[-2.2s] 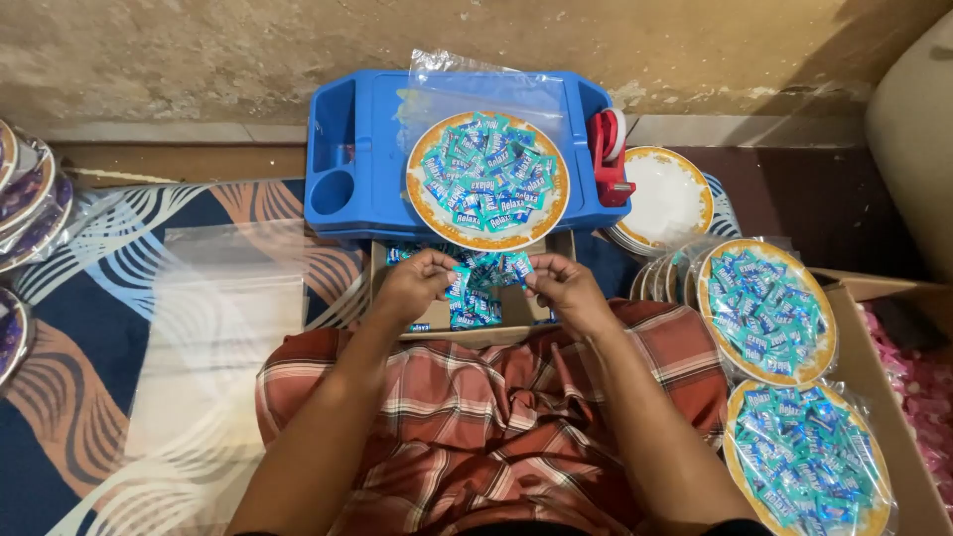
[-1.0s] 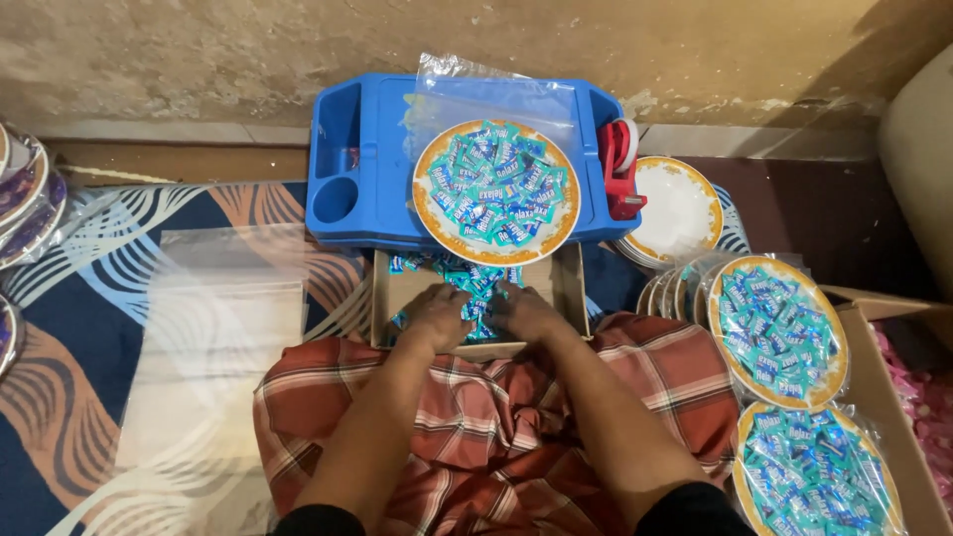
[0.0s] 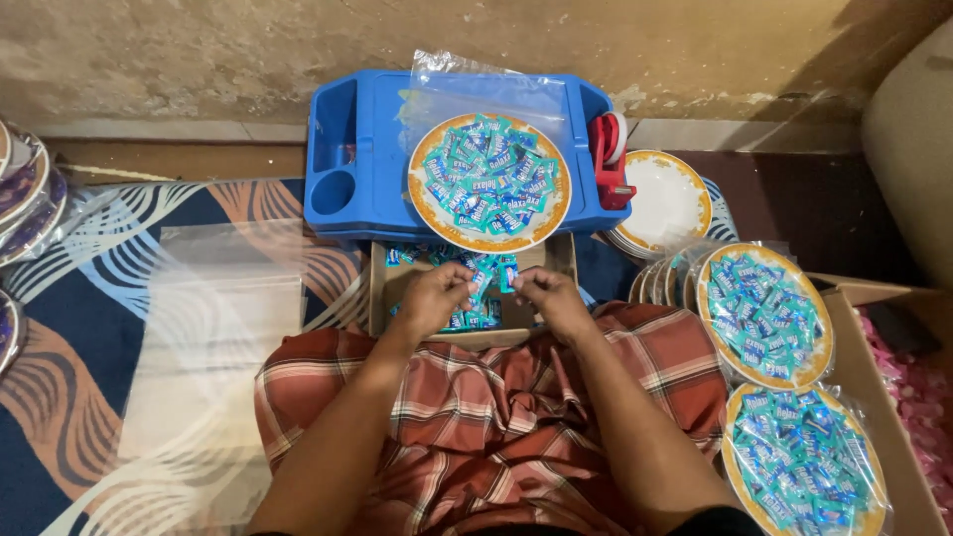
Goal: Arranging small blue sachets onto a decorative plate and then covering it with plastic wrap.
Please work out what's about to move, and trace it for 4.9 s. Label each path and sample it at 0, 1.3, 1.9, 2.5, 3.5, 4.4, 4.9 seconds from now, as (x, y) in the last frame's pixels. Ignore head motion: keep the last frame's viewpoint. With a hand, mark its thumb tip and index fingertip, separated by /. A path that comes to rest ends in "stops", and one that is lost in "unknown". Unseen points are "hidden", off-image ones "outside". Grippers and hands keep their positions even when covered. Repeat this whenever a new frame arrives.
left hand: (471, 290)/(472, 282) (458, 322)/(453, 299) (448, 326)/(450, 328) (461, 282)/(464, 270) (460, 283)/(448, 268) (445, 312)/(456, 300) (460, 288)/(456, 279)
right hand: (517, 283)/(513, 285) (483, 320)/(484, 289) (489, 327)/(482, 318) (525, 280)/(527, 272) (507, 293)/(513, 285) (521, 308)/(514, 302) (549, 274)/(544, 268)

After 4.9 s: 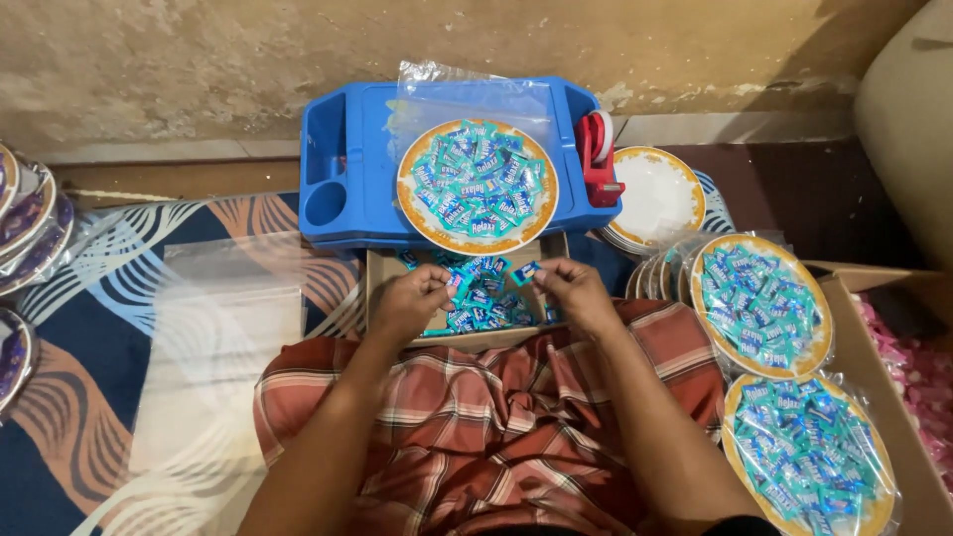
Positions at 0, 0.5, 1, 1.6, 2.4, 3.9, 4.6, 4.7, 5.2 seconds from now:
blue candy sachet: (457, 280) (443, 217) hidden hidden hidden hidden hidden hidden hidden
blue candy sachet: (526, 272) (533, 210) hidden hidden hidden hidden hidden hidden hidden
blue candy sachet: hidden hidden hidden hidden hidden hidden (445, 276) (446, 272) (439, 253)
blue candy sachet: hidden hidden hidden hidden hidden hidden (506, 294) (515, 282) (535, 243)
left hand: (451, 291)/(447, 282) (444, 222)/(441, 213) (465, 312)/(460, 298) (452, 329)/(459, 323) (448, 281)/(451, 274) (444, 327)/(452, 313) (443, 284)/(444, 278) (439, 280)/(442, 272) (429, 254)/(431, 247)
right hand: (538, 273)/(533, 267) (532, 222)/(536, 204) (495, 298)/(505, 291) (520, 328)/(513, 324) (540, 273)/(537, 273) (509, 311)/(508, 302) (521, 289)/(513, 291) (526, 280)/(517, 278) (544, 248)/(544, 235)

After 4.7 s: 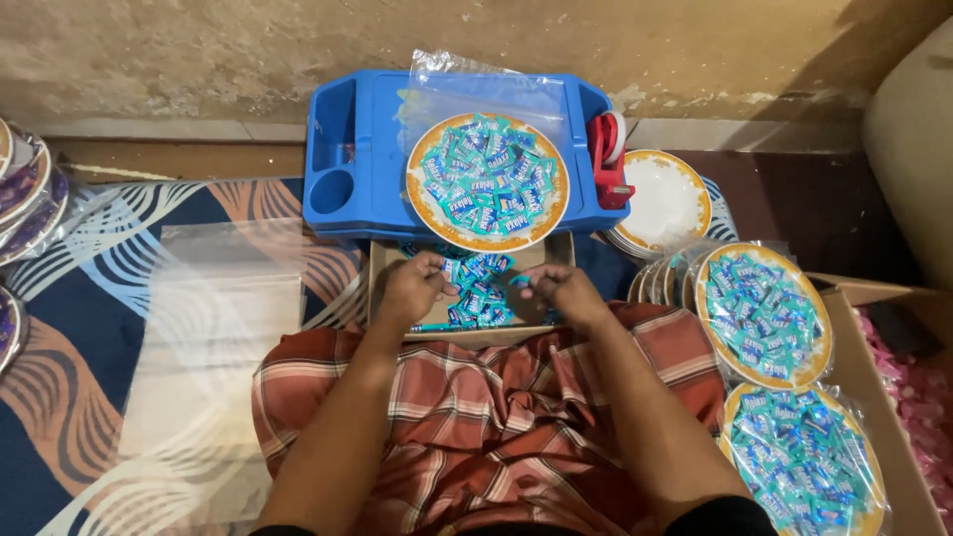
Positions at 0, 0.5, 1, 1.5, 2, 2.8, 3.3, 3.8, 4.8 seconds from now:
blue candy sachet: (450, 268) (446, 249) hidden hidden hidden hidden hidden hidden hidden
blue candy sachet: (520, 281) (544, 243) hidden hidden hidden hidden hidden hidden hidden
blue candy sachet: hidden hidden hidden hidden hidden (456, 268) (457, 207) hidden hidden
blue candy sachet: hidden hidden hidden hidden hidden (543, 263) (518, 221) hidden hidden
left hand: (442, 276)/(446, 267) (436, 250)/(438, 242) (398, 219)/(404, 220) (418, 299)/(416, 288) (420, 299)/(429, 302) (452, 278)/(447, 270) (446, 217)/(450, 200) (462, 216)/(451, 199) (443, 202)/(435, 176)
right hand: (531, 279)/(522, 277) (554, 249)/(554, 236) (562, 240)/(560, 239) (497, 311)/(496, 285) (508, 317)/(502, 310) (549, 268)/(553, 260) (531, 228)/(527, 210) (480, 264)/(486, 233) (474, 249)/(486, 213)

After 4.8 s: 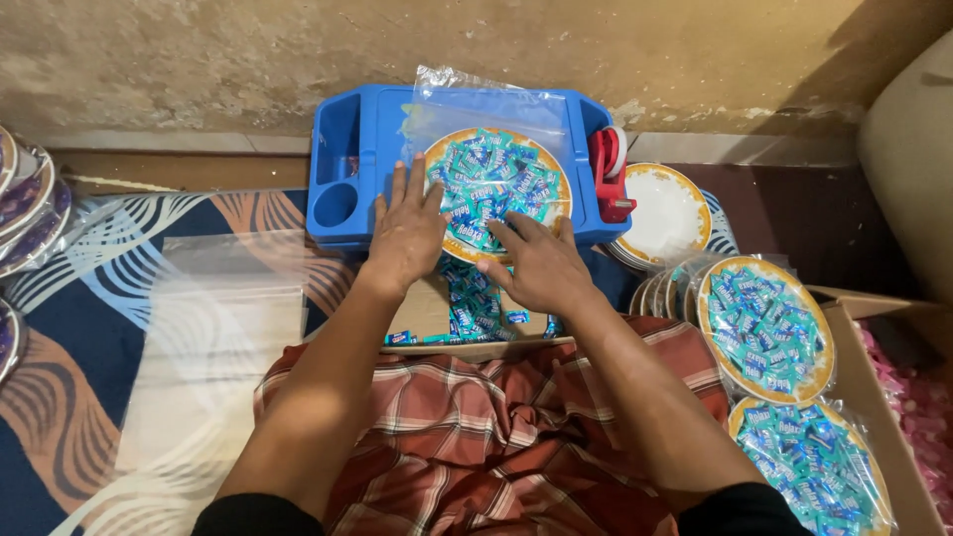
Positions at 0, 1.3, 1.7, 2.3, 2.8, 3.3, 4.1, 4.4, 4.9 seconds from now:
blue candy sachet: hidden hidden hidden (466, 274) (458, 244) hidden hidden hidden hidden
blue candy sachet: hidden hidden hidden (516, 274) (538, 229) hidden hidden hidden hidden
left hand: (447, 213)/(439, 187) (467, 333)/(470, 301) (463, 333)/(470, 328) (458, 277)/(461, 269) (454, 245)/(448, 237) (433, 221)/(433, 221) (449, 340)/(460, 326) (460, 309)/(459, 307) (456, 286)/(458, 284)
right hand: (479, 261)/(490, 225) (496, 324)/(503, 304) (489, 342)/(490, 333) (527, 275)/(526, 275) (542, 236)/(549, 226) (531, 298)/(524, 295) (494, 331)/(486, 323) (515, 321)/(511, 320) (545, 290)/(540, 295)

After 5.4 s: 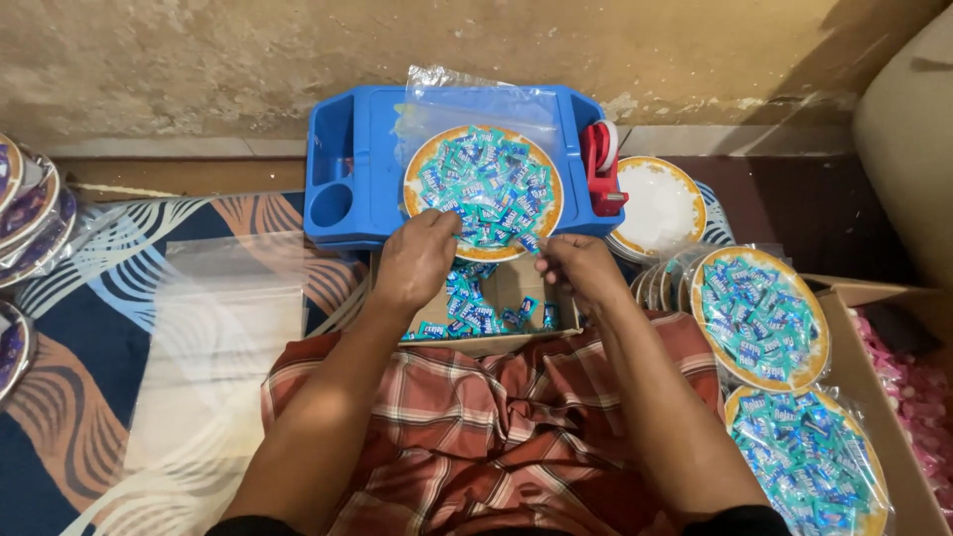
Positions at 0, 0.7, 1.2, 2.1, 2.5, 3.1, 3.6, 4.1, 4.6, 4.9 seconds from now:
blue candy sachet: hidden hidden hidden (457, 286) (469, 255) hidden hidden hidden hidden hidden
blue candy sachet: hidden hidden hidden (535, 271) (542, 224) hidden hidden hidden hidden hidden
left hand: (453, 238)/(458, 233) (457, 315)/(445, 307) (436, 341)/(443, 338) (454, 293)/(452, 282) (465, 254)/(463, 248) (458, 231)/(451, 209) (464, 236)/(453, 222) (459, 232)/(447, 221) (455, 223)/(442, 198) (451, 234)/(440, 227)
right hand: (540, 244)/(536, 253) (522, 298)/(518, 295) (510, 336)/(505, 330) (541, 273)/(548, 266) (548, 229)/(558, 221) (472, 283)/(471, 244) (467, 246)/(481, 218) (468, 254)/(482, 220) (456, 269)/(465, 232) (491, 245)/(496, 224)

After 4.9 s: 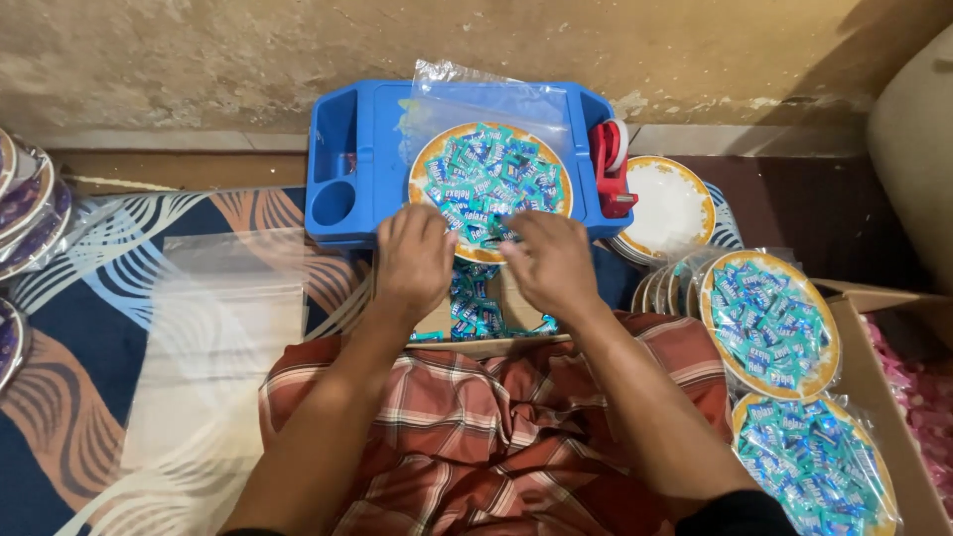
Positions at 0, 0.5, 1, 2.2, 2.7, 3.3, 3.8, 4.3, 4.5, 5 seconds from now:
blue candy sachet: hidden hidden hidden hidden hidden hidden (529, 279) (547, 267) (552, 256) (510, 229)
blue candy sachet: hidden hidden hidden hidden hidden hidden hidden (490, 293) (489, 282) (478, 211)
left hand: (458, 236)/(447, 227) (427, 308)/(422, 293) (418, 333)/(414, 332) (464, 232)/(460, 219) (456, 296)/(454, 307) (440, 316)/(450, 313) (454, 339)/(464, 334) (477, 298)/(483, 295) (474, 293)/(481, 283) (472, 225)/(475, 206)
right hand: (500, 248)/(505, 226) (515, 312)/(535, 292) (530, 322)/(535, 325) (529, 246)/(527, 233) (539, 286)/(533, 295) (536, 308)/(534, 299) (538, 281)/(540, 278) (556, 273)/(562, 268) (556, 261)/(565, 255) (519, 233)/(511, 227)

